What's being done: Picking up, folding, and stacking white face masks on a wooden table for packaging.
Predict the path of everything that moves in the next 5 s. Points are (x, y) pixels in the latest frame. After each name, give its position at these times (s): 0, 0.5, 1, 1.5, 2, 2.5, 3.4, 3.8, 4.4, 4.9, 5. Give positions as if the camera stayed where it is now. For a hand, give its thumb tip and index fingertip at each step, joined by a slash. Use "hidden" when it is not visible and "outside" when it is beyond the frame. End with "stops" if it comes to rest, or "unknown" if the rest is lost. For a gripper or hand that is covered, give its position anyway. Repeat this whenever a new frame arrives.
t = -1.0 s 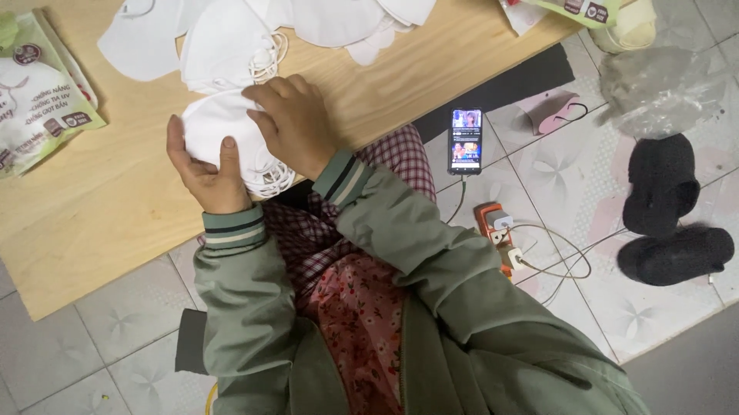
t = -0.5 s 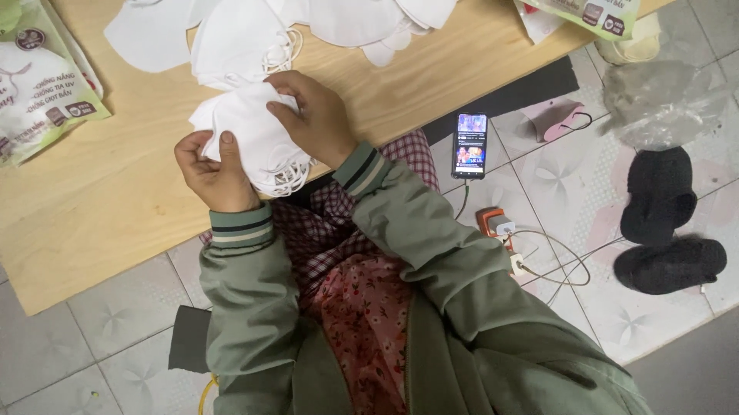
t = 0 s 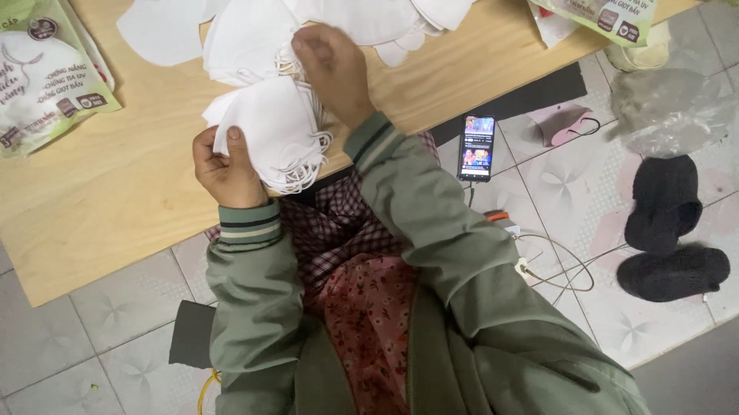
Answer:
stack of white face masks: (268, 130) (270, 129) (270, 130) (268, 130) (271, 130) (272, 134) (259, 140) (243, 136) (232, 147) (272, 136) (276, 138)
white face mask: (248, 38) (252, 40) (251, 37) (252, 35) (329, 32) (345, 46) (250, 120) (238, 126) hidden hidden hidden
left hand: (234, 131)/(226, 131) (238, 131)/(230, 132) (238, 131)/(231, 132) (236, 130)/(235, 123) (236, 131)/(232, 124) (236, 134)/(230, 125) (189, 149)/(214, 127) (191, 143)/(198, 134) (184, 158)/(191, 133) (239, 139)/(245, 129) (241, 140)/(246, 129)
right hand: (297, 49)/(298, 37) (279, 43)/(294, 17) (287, 36)/(286, 25) (288, 22)/(286, 15) (371, 18)/(373, 3) (387, 50)/(386, 25) (300, 129)/(296, 122) (293, 128)/(288, 118) (301, 130)/(296, 114) (337, 64)/(335, 55) (331, 46)/(329, 36)

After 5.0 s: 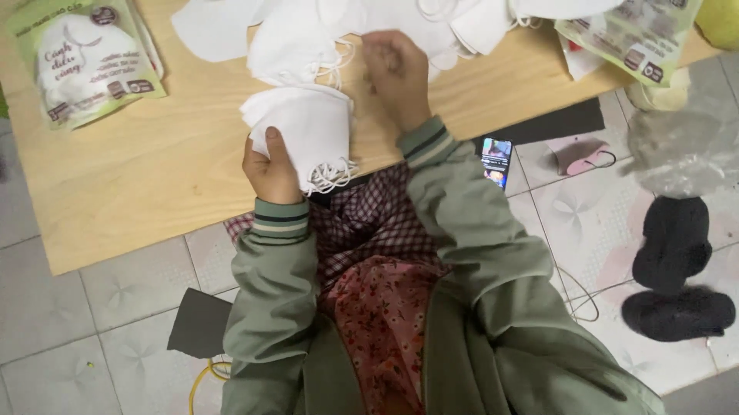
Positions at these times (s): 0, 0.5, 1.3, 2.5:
stack of white face masks: (303, 134) (301, 134) (296, 131) (286, 130)
white face mask: (292, 44) (285, 39) (370, 42) (290, 119)
left hand: (270, 133)/(275, 123) (270, 135)/(274, 125) (276, 140)/(237, 118) (256, 114)/(255, 100)
right hand: (365, 50)/(364, 41) (309, 35)/outside (379, 49)/(383, 32) (305, 111)/(298, 92)

